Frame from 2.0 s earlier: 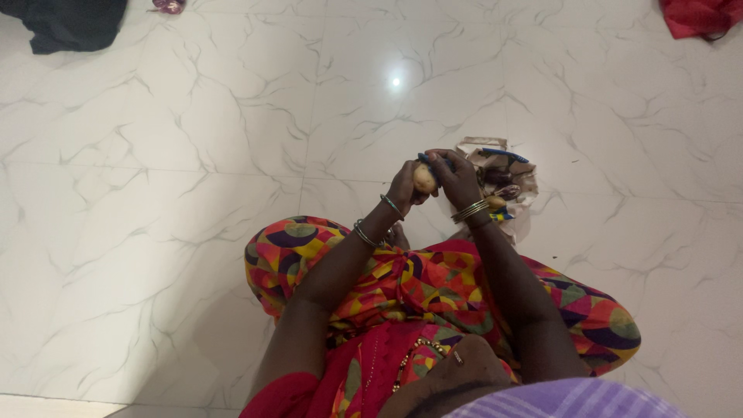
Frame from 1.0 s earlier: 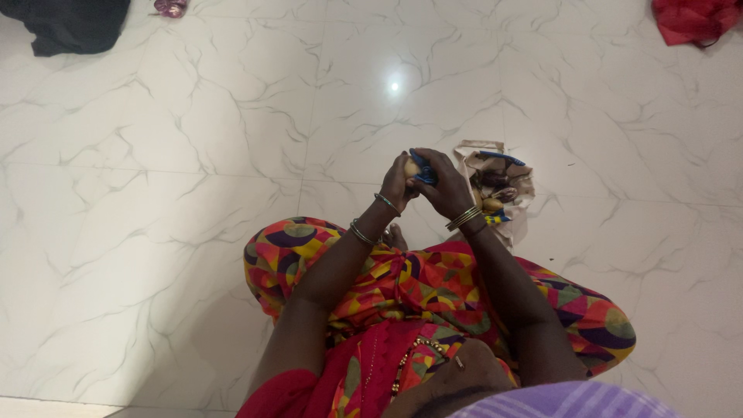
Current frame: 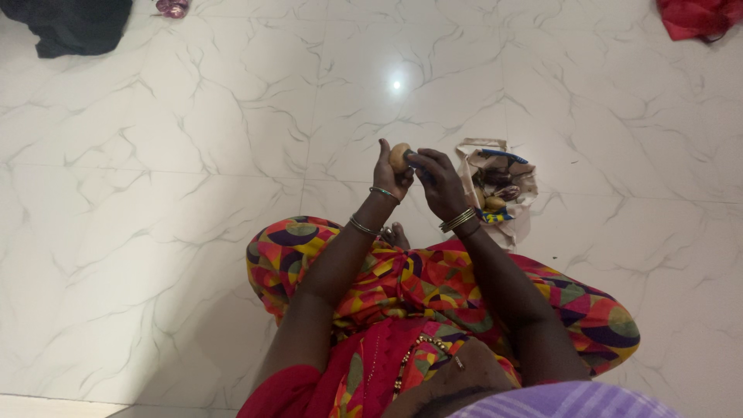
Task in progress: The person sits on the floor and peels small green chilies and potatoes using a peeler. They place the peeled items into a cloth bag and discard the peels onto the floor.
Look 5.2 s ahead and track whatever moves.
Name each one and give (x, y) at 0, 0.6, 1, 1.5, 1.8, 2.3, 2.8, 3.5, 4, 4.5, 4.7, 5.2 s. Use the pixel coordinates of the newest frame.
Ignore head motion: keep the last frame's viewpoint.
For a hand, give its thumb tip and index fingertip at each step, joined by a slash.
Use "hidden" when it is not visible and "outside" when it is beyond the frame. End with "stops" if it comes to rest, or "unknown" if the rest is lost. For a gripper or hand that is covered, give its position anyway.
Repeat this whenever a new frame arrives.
small tan potato: (401, 157) (402, 156) (417, 172) (412, 163) (406, 153) (416, 150) (421, 163) (423, 156) (419, 143) (423, 147) (417, 142) (421, 149)
blue peeler: (412, 160) (410, 162) (418, 159) (424, 155) (406, 163) hidden hidden (431, 149) stops
left hand: (379, 139)/(404, 153) (390, 137)/(410, 147) (406, 143)/(421, 156) (399, 139)/(421, 151) (393, 137)/(412, 150) (402, 140)/(424, 141) (409, 149)/(429, 139) (414, 159)/(423, 132) (419, 157)/(420, 133) (418, 158)/(420, 132) (415, 154)/(415, 130) (415, 162)/(419, 130)
right hand: (417, 171)/(412, 156) (417, 174)/(413, 156) (428, 166)/(420, 154) (432, 161)/(426, 151) (419, 172)/(411, 162) (427, 169)/(417, 157) (434, 159)/(426, 147) (437, 157)/(433, 141) (436, 160)/(428, 146) (442, 155)/(438, 137) (435, 160)/(431, 144) (440, 157)/(435, 140)

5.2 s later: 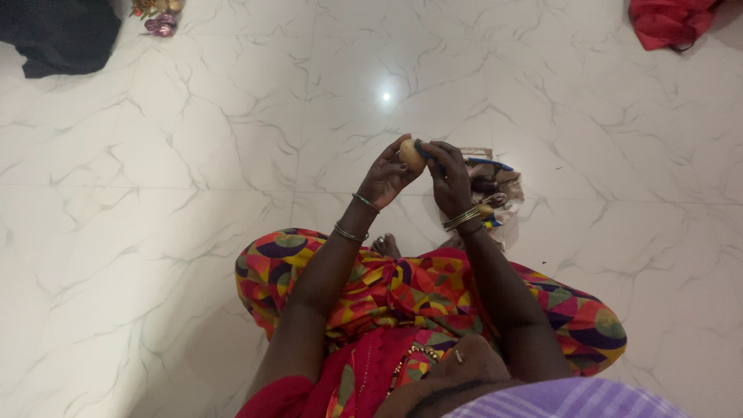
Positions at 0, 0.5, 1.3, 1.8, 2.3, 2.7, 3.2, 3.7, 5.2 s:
small tan potato: (411, 154) (414, 155) (413, 151) (415, 152) (411, 149) (418, 153) (425, 165) (405, 144) (410, 151)
left hand: (405, 167)/(409, 136) (406, 168)/(412, 138) (396, 150)/(415, 149) (404, 154)/(419, 150) (401, 153)/(413, 141) (407, 159)/(416, 134) (419, 172)/(424, 145) (405, 156)/(409, 134) (405, 155)/(410, 141)
right hand: (429, 161)/(424, 145) (427, 160)/(423, 141) (427, 165)/(431, 139) (434, 157)/(435, 139) (428, 158)/(435, 138) (434, 152)/(439, 135) (437, 152)/(441, 134) (420, 162)/(423, 144) (425, 157)/(432, 141)

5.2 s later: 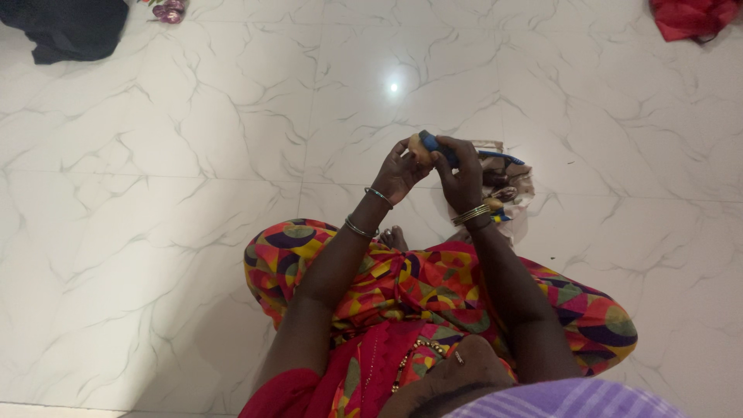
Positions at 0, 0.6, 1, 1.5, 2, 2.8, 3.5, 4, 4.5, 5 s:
small tan potato: (419, 149) (437, 167) (421, 151) (427, 161) (406, 149) (403, 152) (418, 169) (397, 159) (403, 163) (410, 167)
blue peeler: (432, 143) (441, 141) (434, 142) (430, 147) (420, 153) (415, 154) (425, 154) (408, 157) (404, 159) (416, 155)
left hand: (414, 153)/(419, 139) (432, 173)/(437, 150) (404, 143)/(421, 143) (426, 157)/(436, 155) (394, 135)/(420, 138) (388, 136)/(415, 143) (406, 142)/(428, 166) (383, 142)/(405, 153) (382, 146)/(413, 160) (391, 141)/(414, 160)
right hand: (434, 155)/(442, 139) (449, 147)/(450, 135) (441, 151)/(444, 138) (437, 155)/(439, 141) (424, 163)/(426, 148) (421, 165)/(419, 150) (428, 163)/(426, 146) (414, 174)/(409, 157) (411, 177)/(405, 164) (420, 165)/(419, 150)

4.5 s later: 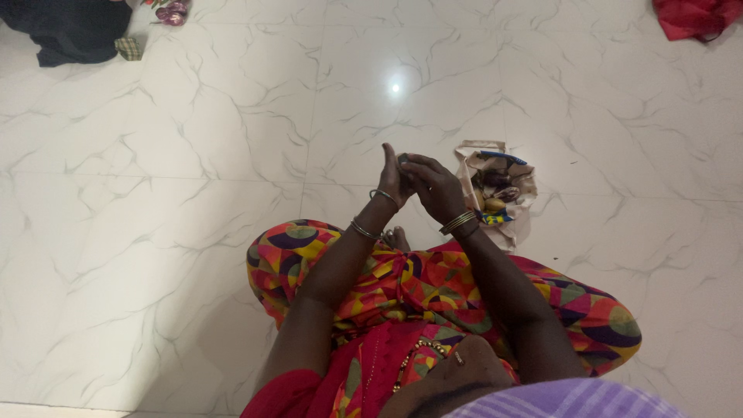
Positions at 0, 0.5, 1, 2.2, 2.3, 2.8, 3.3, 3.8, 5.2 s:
small tan potato: (404, 164) (410, 168) hidden (414, 177) (415, 176) (405, 165) (413, 160) (422, 154) (429, 161)
blue peeler: (404, 160) (416, 156) (405, 162) (415, 166) (414, 162) (412, 161) (423, 155) (433, 149) (433, 149)
left hand: (382, 147)/(414, 161) (391, 142)/(414, 161) (392, 145)/(414, 161) (399, 147)/(419, 168) (401, 146)/(421, 166) (384, 148)/(412, 154) (399, 151)/(418, 165) (411, 154)/(422, 144) (426, 165)/(430, 150)
right hand: (411, 177)/(405, 165) (420, 166)/(419, 150) (409, 177)/(406, 164) (419, 171)/(415, 157) (420, 167)/(418, 155) (418, 171)/(415, 157) (415, 175)/(412, 163) (436, 157)/(436, 142) (439, 155)/(435, 143)

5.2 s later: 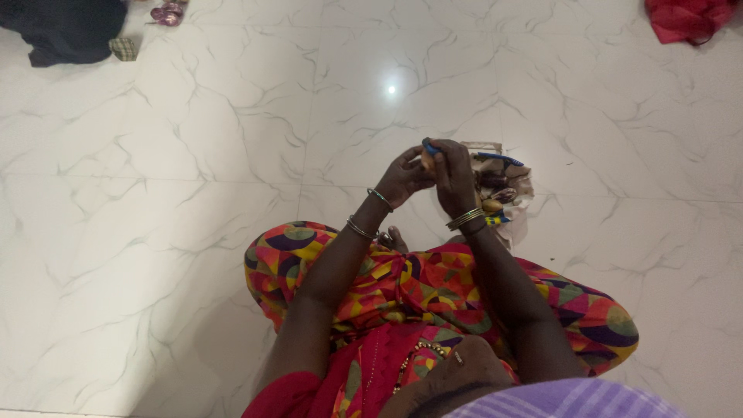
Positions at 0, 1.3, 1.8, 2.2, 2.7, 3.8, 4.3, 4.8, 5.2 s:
small tan potato: (427, 160) (447, 175) (426, 158) (429, 162) (421, 153) (424, 166) (429, 160) (431, 165) (414, 156)
blue peeler: (432, 149) (474, 141) (429, 145) (434, 147) (427, 146) (425, 158) (434, 147) (440, 146) (423, 154)
left hand: (424, 165)/(429, 150) (444, 184)/(446, 163) (423, 164)/(425, 152) (422, 166)/(428, 148) (415, 160)/(419, 140) (426, 170)/(426, 153) (427, 172)/(425, 143) (422, 175)/(427, 144) (407, 157)/(412, 147)
right hand: (438, 154)/(434, 142) (474, 151)/(487, 132) (427, 165)/(436, 133) (440, 165)/(439, 136) (434, 160)/(431, 141) (435, 165)/(427, 149) (442, 157)/(439, 140) (445, 153)/(442, 138) (430, 164)/(429, 147)

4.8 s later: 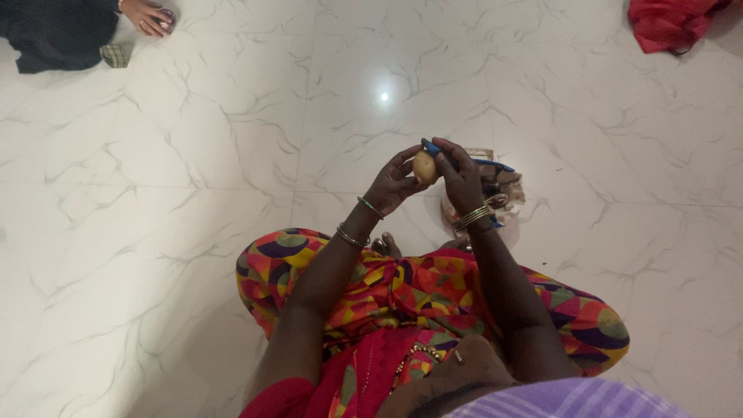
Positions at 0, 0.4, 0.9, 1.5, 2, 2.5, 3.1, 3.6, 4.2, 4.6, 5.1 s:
small tan potato: (425, 167) (407, 158) (422, 167) (419, 169) (418, 165) (422, 171) (412, 164) (429, 182) (420, 173) (407, 160) (430, 174)
blue peeler: (433, 149) (417, 156) (426, 150) (415, 159) (424, 153) (419, 159) (418, 156) (423, 157) (424, 153) (415, 156) (431, 155)
left hand: (416, 178)/(420, 146) (401, 159)/(406, 149) (420, 177)/(420, 147) (420, 178)/(416, 156) (409, 164)/(416, 155) (419, 173)/(422, 163) (404, 163)/(409, 158) (424, 186)/(433, 168) (412, 173)/(423, 159) (401, 160)/(408, 153) (420, 172)/(431, 164)
right hand: (439, 155)/(435, 140) (424, 166)/(422, 150) (433, 156)/(430, 143) (424, 167)/(418, 156) (433, 158)/(430, 142) (427, 163)/(423, 151) (424, 164)/(421, 152) (433, 160)/(427, 148) (432, 158)/(428, 146) (424, 164)/(420, 151) (441, 159)/(434, 149)

